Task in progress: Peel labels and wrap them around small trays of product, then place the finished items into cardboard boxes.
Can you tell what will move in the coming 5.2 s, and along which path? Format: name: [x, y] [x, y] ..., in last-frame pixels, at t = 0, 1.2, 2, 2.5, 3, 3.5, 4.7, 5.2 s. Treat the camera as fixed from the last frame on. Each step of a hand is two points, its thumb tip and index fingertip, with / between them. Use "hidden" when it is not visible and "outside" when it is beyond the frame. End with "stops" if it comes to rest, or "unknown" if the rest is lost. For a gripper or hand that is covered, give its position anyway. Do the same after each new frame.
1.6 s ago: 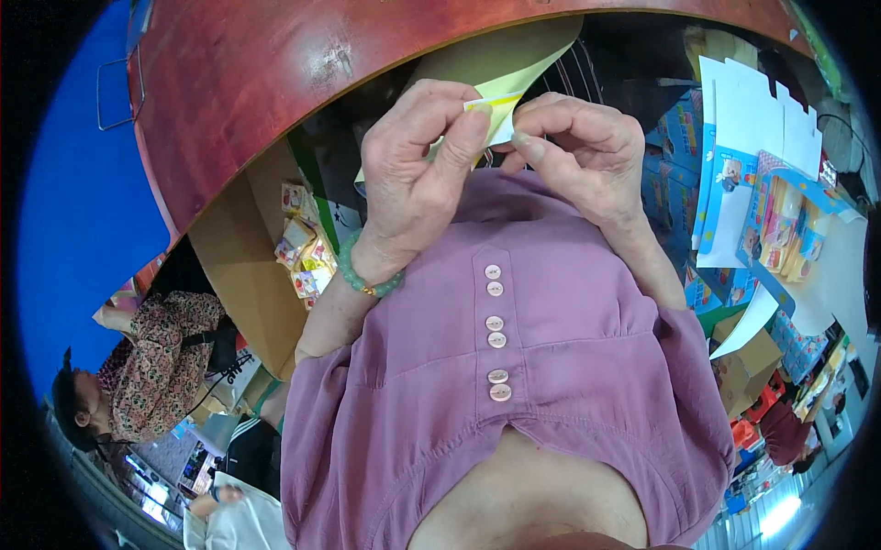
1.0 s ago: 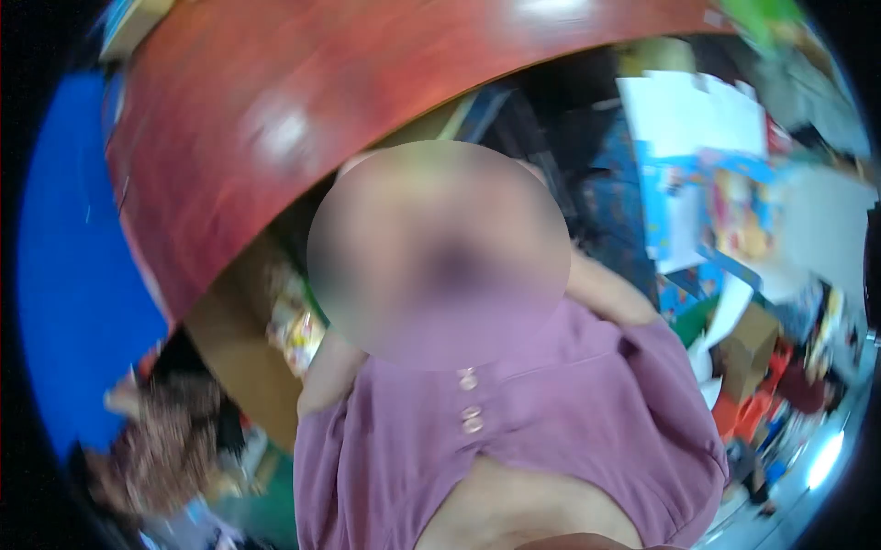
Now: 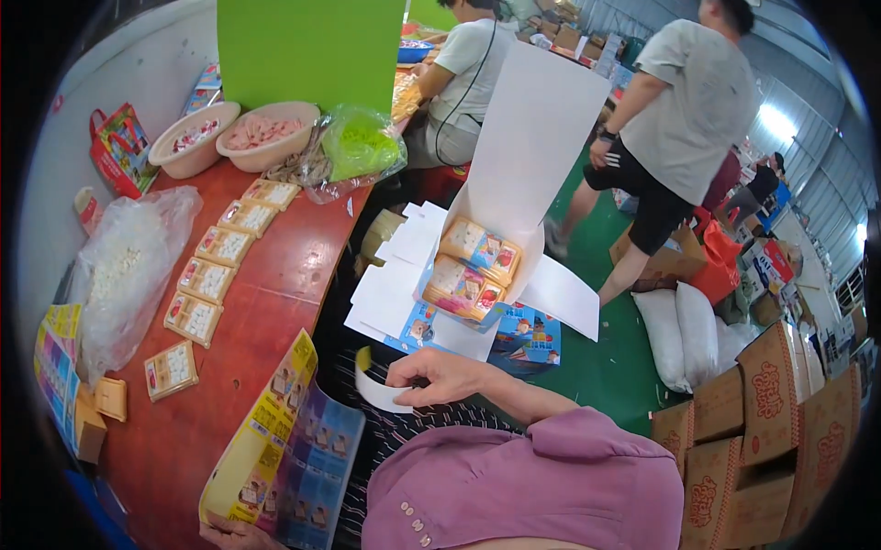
yellow label strip: [374, 392] [365, 379] [236, 463] [187, 463] [166, 486] [186, 487] [185, 429] [192, 428]
label sheet with yellow backing: [286, 447] [342, 437] [357, 440] stops
small tray of white candies: [171, 370] [171, 370] [171, 370] [171, 370] [177, 400] [205, 441] stops
left hand: [206, 513]/[202, 511] [320, 475]/[319, 477] [296, 481]/[258, 473] [203, 514]/[195, 512] [177, 542]/[175, 543] [190, 538]/[190, 540] [177, 474]/[181, 474] [167, 482]/[187, 472]
right hand: [399, 403]/[401, 400] [407, 386]/[409, 378] [289, 477]/[269, 461] [183, 410]/[177, 389] [188, 413]/[181, 378] [199, 428]/[195, 411] [183, 376]/[188, 373] [188, 381]/[193, 377]

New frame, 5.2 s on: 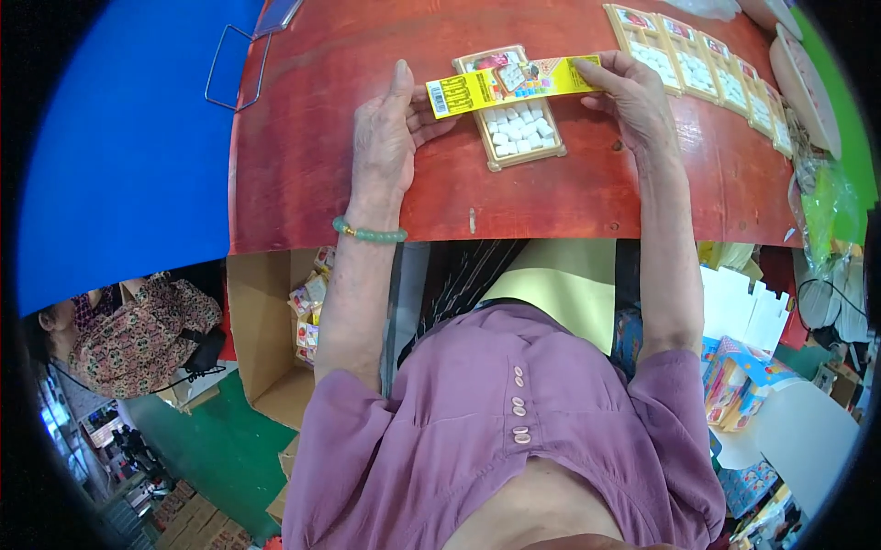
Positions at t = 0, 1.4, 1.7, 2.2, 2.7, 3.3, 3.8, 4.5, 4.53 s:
yellow label strip: [513, 81] [479, 64] [488, 80] [494, 81] [498, 82] stops
left hand: [400, 66]/[432, 86] [430, 76]/[417, 77] [440, 89]/[424, 90] [453, 94]/[434, 97] [456, 95]/[439, 99] [459, 94]/[442, 100] [463, 98]/[435, 105] [483, 95]/[438, 96] [483, 95]/[438, 95]
right hand: [577, 62]/[581, 65] [547, 47]/[554, 54] [546, 67]/[553, 67] [551, 68]/[560, 70] [559, 68]/[564, 68] [560, 65]/[567, 69] [558, 70]/[568, 63] [560, 68]/[584, 40] [561, 65]/[589, 33]

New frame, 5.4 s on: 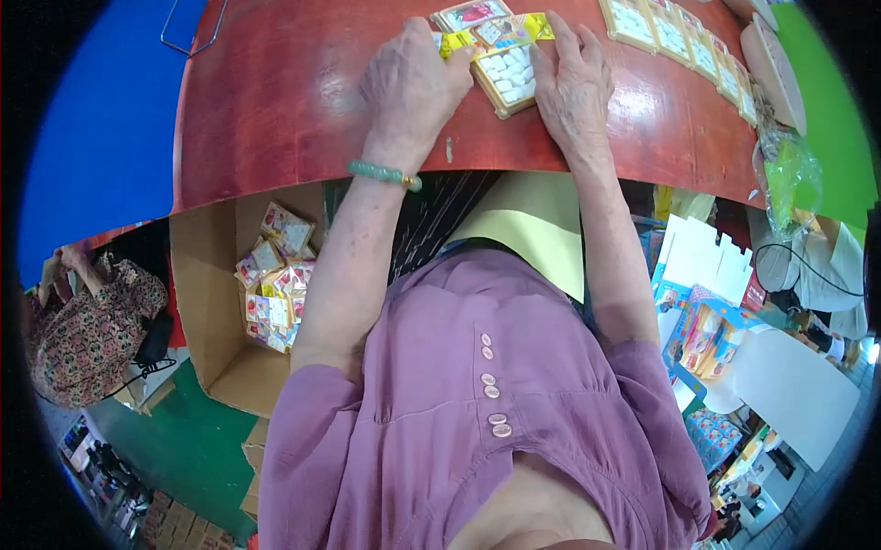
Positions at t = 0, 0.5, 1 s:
right hand: [533, 51]/[559, 19] [529, 34]/[553, 12] [529, 37]/[524, 17]

